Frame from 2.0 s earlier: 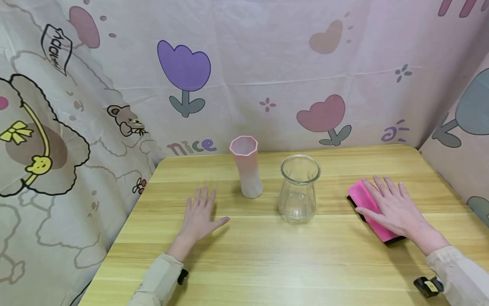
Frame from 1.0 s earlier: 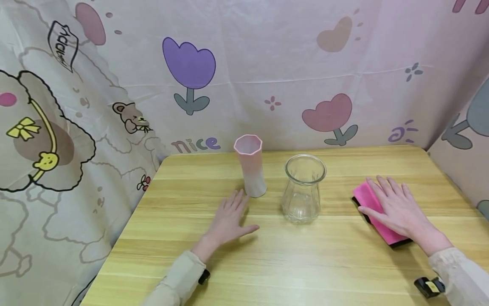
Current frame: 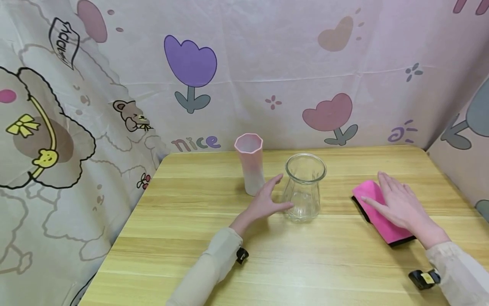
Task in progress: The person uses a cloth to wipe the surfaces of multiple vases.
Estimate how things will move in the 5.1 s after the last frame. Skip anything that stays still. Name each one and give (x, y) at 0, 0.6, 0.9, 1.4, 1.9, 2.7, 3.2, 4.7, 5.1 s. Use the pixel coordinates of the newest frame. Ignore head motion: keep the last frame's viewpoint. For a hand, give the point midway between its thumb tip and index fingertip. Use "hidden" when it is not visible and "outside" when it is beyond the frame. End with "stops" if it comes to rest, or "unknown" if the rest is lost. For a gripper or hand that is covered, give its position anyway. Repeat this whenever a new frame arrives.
pink cloth with black trim: (381, 212) (380, 212) (381, 213) (382, 209) (380, 210) (343, 196) (330, 197) (336, 193) (333, 194)
right hand: (371, 185) (372, 188) (364, 196) (358, 197) (356, 195) (329, 185) (317, 183) (331, 176) (327, 178)

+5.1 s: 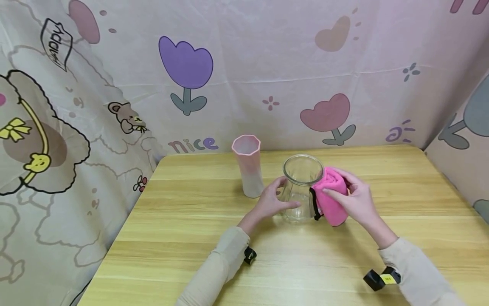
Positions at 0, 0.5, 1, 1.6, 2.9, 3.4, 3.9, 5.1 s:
pink cloth with black trim: (331, 196) (330, 205) (337, 218) (347, 226) (338, 196) (333, 206) (336, 214) (341, 220)
right hand: (325, 180) (318, 190) (317, 202) (317, 212) (328, 178) (319, 190) (317, 196) (319, 200)

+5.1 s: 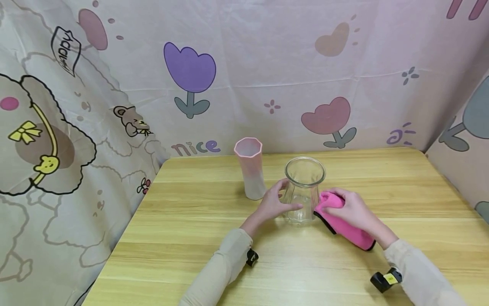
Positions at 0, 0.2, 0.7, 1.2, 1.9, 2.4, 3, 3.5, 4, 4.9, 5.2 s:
pink cloth with black trim: (342, 221) (337, 212) (336, 200) (343, 200) (342, 201) (343, 203) (341, 209) (337, 205) (332, 199) (330, 218) (336, 226)
clear glass vase: (303, 192) (302, 192) (302, 192) (302, 193) (302, 193) (297, 193) (295, 198) stops
left hand: (293, 193) (294, 193) (294, 193) (293, 193) (297, 196) (289, 196) (286, 200) (279, 197) (280, 202) stops
right hand: (321, 202) (321, 193) (327, 181) (340, 179) (338, 180) (339, 184) (334, 188) (330, 185) (325, 181) (313, 201) (311, 211)

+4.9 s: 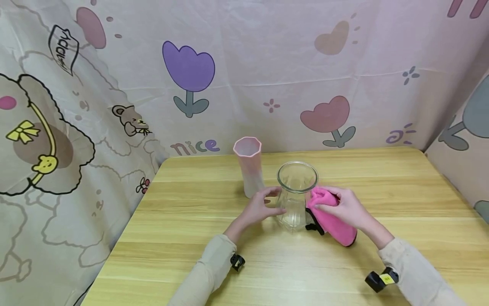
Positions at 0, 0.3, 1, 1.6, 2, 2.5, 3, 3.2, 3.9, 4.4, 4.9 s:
pink cloth with black trim: (330, 217) (335, 224) (339, 227) (330, 206) (333, 201) (328, 209) (334, 220) (336, 224) (342, 229) (334, 218) (329, 206)
right hand: (312, 200) (311, 209) (312, 211) (318, 187) (324, 183) (315, 192) (312, 202) (312, 207) (313, 214) (314, 200) (317, 188)

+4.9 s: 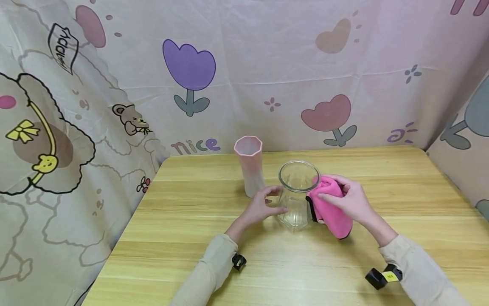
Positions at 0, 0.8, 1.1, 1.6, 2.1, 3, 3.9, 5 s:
pink cloth with black trim: (331, 206) (342, 201) (341, 203) (340, 205) (341, 205) (329, 198) (329, 216) (327, 210)
left hand: (281, 200) (288, 197) (293, 197) (290, 197) (286, 195) (278, 199) stops
right hand: (319, 188) (335, 179) (334, 181) (333, 183) (333, 185) (321, 179) (308, 198) (312, 192)

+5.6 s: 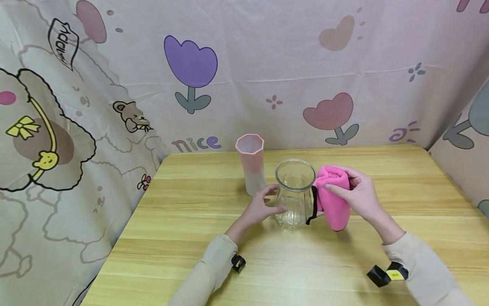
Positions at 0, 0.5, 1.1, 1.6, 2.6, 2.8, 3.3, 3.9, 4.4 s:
pink cloth with black trim: (333, 197) (326, 204) (329, 213) (335, 221) (338, 225) (337, 222) (328, 205) (336, 199) (339, 199)
right hand: (324, 177) (314, 186) (311, 195) (310, 203) (311, 212) (310, 206) (314, 187) (328, 178) (331, 178)

